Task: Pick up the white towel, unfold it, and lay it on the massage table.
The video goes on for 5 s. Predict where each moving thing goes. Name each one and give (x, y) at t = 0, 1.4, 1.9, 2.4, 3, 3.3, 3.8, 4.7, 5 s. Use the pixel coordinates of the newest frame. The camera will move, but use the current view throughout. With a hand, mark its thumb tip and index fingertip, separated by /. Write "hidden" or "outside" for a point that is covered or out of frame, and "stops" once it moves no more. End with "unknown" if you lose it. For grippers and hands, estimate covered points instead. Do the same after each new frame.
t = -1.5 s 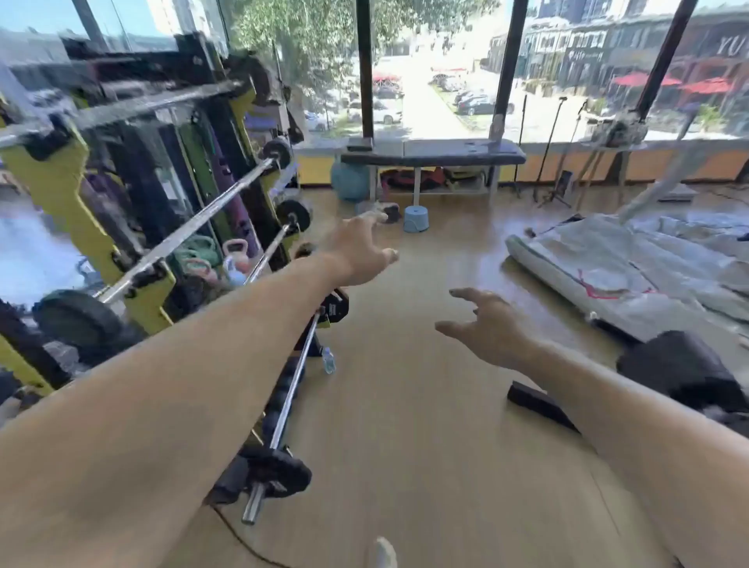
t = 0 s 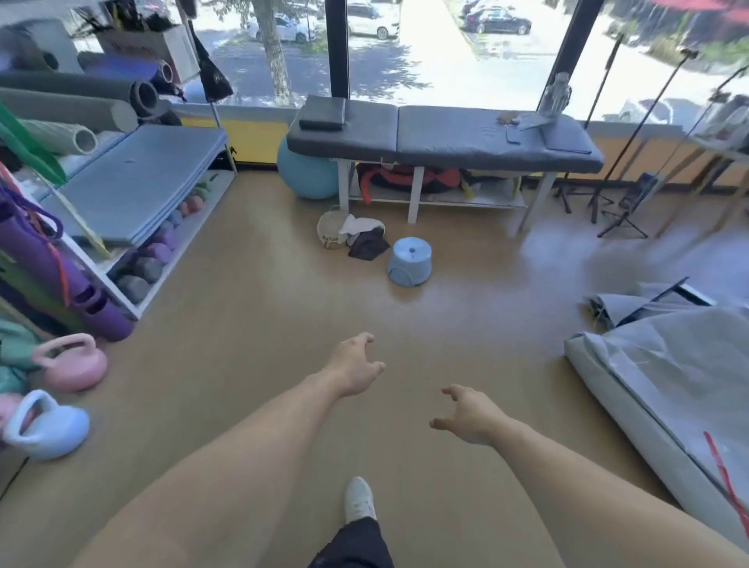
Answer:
white towel: (362, 225) (362, 225) (362, 225) (362, 225) (362, 225) (362, 225) (360, 221) (355, 172) (365, 150)
left hand: (381, 365)/(369, 340) (388, 118)/(383, 117) (363, 113)/(358, 114) (374, 120)/(366, 124) (362, 185)/(358, 189) (356, 209)/(354, 208) (356, 200)/(350, 198) (349, 144)/(350, 144) (347, 126)/(353, 127)
right hand: (428, 423)/(444, 388) (406, 128)/(413, 129) (382, 113)/(384, 114) (388, 117)/(384, 122) (367, 189)/(364, 192) (364, 225)/(364, 226) (364, 207)/(362, 210) (380, 148)/(375, 147) (398, 130)/(396, 131)

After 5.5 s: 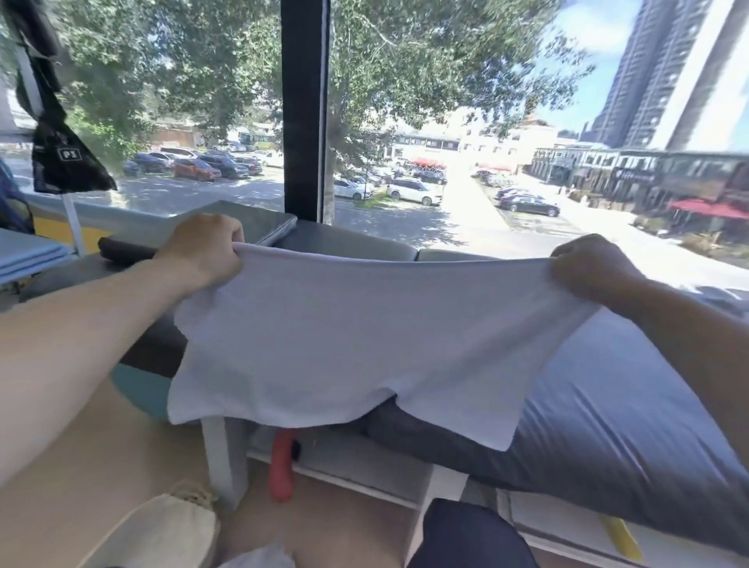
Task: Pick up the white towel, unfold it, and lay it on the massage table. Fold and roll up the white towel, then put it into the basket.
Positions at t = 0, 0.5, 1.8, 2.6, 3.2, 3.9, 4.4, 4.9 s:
white towel: (372, 337) (409, 381) (415, 383) (388, 366) (364, 361) (334, 368) (338, 367) (344, 355)
left hand: (224, 252)/(237, 257) (272, 264)/(284, 260) (351, 281)/(343, 269) (587, 372)/(586, 385) (317, 345)/(308, 361) (221, 368)/(217, 374) (219, 357)/(207, 366) (230, 347)/(218, 369)
right hand: (560, 271)/(551, 279) (558, 292)/(553, 292) (554, 329)/(571, 332) (541, 302)/(551, 311) (341, 238)/(342, 246) (281, 253)/(282, 272) (279, 275)/(278, 269) (355, 288)/(385, 302)

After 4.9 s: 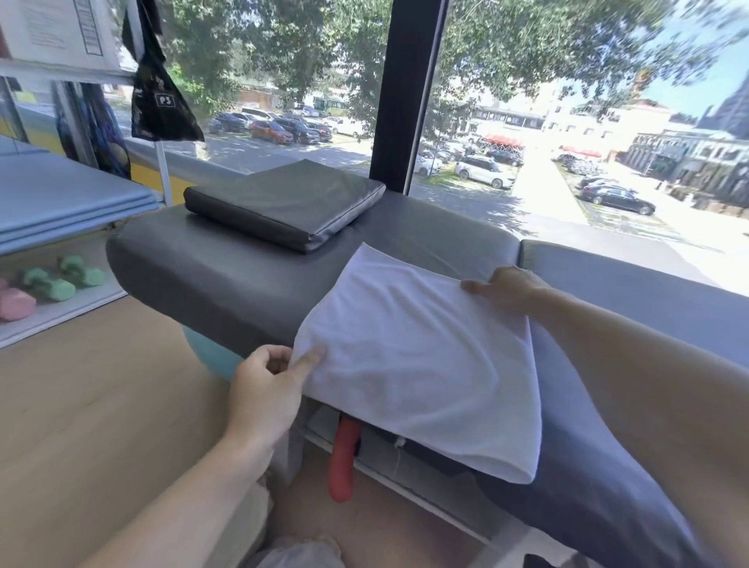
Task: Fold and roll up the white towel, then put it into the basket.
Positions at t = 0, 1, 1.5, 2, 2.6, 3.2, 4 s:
white towel: (424, 354) (386, 334) (408, 347) (389, 319) (357, 321) (359, 328) (362, 327)
left hand: (317, 339)/(299, 362) (428, 473)/(465, 393) (414, 429)/(420, 447) (297, 305)/(301, 304) (269, 304)/(251, 287) (298, 310)/(266, 326) (303, 303)/(263, 326)
right hand: (459, 281)/(490, 302) (487, 318)/(497, 316) (527, 339)/(523, 337) (466, 259)/(465, 265) (419, 248)/(423, 259) (404, 255)/(406, 267) (405, 263)/(419, 274)

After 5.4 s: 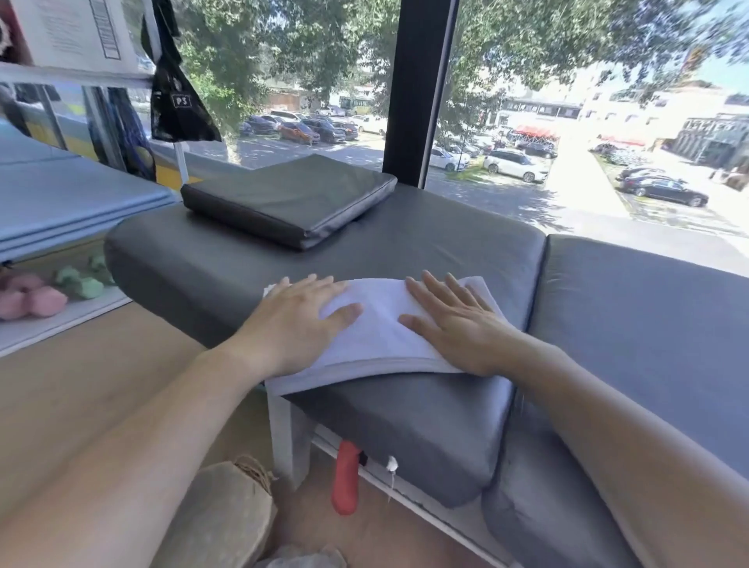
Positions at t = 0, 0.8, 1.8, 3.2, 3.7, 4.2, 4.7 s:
white towel: (380, 330) (393, 321) (320, 340) (333, 330) (366, 321) (357, 291) (356, 298)
left hand: (360, 303)/(350, 279) (440, 359)/(407, 294) (262, 244)/(287, 280) (357, 382)/(314, 270) (330, 274)/(339, 272) (328, 274)/(320, 263) (305, 298)/(324, 266)
right hand: (402, 319)/(406, 279) (460, 301)/(474, 311) (258, 288)/(288, 311) (343, 318)/(397, 332) (393, 264)/(381, 243) (390, 292)/(376, 290) (401, 299)/(390, 274)

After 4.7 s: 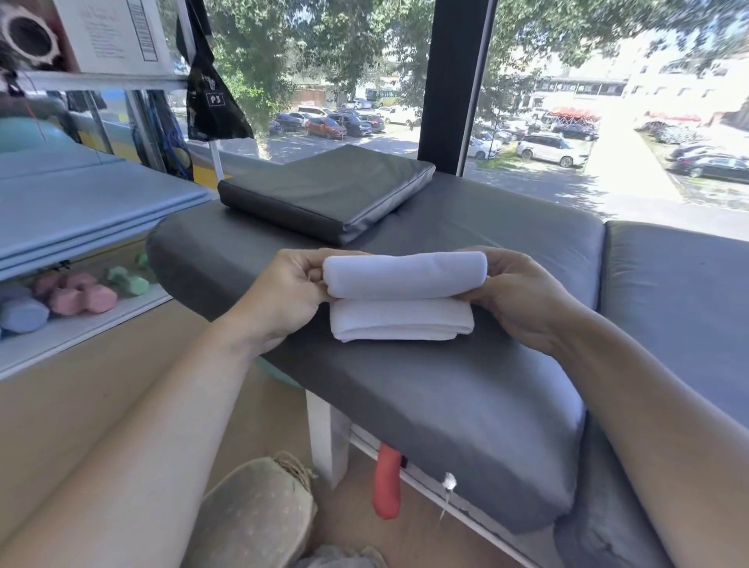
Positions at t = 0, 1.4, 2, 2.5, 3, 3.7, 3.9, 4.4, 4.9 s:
white towel: (403, 295) (385, 314) (404, 306) (417, 322) (405, 305) (400, 320) (406, 318) (408, 320) (411, 330)
left hand: (348, 296)/(368, 261) (375, 290)/(371, 263) (367, 245)/(360, 232) (390, 348)/(382, 272) (402, 346)/(393, 258) (397, 353)/(384, 309) (388, 352)/(380, 301) (390, 345)/(362, 265) (432, 352)/(413, 295)
right hand: (452, 296)/(438, 268) (410, 303)/(391, 261) (437, 255)/(428, 258) (450, 348)/(431, 293) (416, 346)/(426, 274) (411, 352)/(415, 309) (435, 356)/(418, 300) (447, 356)/(438, 312) (422, 260)/(420, 246)

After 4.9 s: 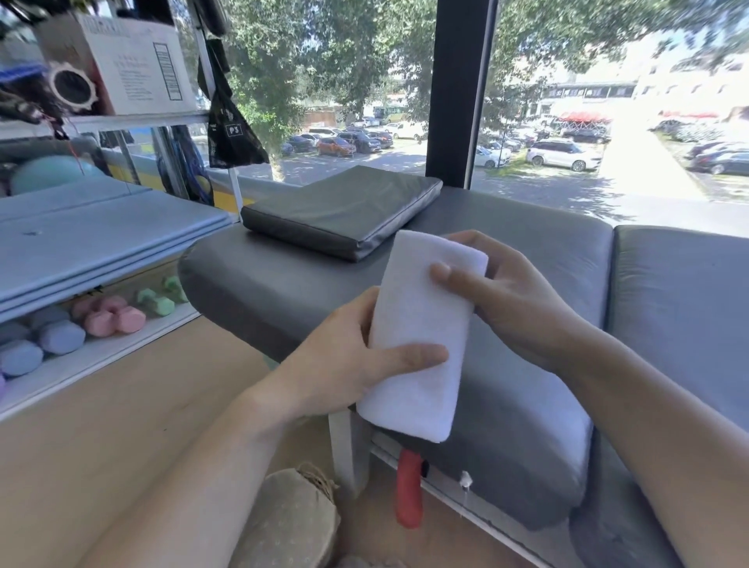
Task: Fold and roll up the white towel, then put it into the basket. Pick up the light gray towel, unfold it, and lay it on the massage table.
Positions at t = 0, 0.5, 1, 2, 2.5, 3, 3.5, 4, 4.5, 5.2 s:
white towel: (421, 335) (304, 380) (206, 447) outside outside stops
light gray towel: outside outside outside outside outside outside outside outside (336, 556) outside
left hand: (442, 356)/(423, 305) (327, 354)/(327, 327) (208, 394)/(194, 380) (194, 490)/(192, 488) (196, 488)/(192, 489) (212, 486)/(207, 487) (257, 465)/(255, 455) (290, 486)/(290, 490) (280, 520)/(296, 481) (318, 426)/(312, 469)
right hand: (430, 273)/(428, 259) (323, 412)/(317, 344) (212, 448)/(227, 410) outside/(260, 555) outside/(258, 562) (294, 566)/(301, 558) outside outside/(322, 562) (300, 486)/(306, 485) (296, 481)/(304, 483)

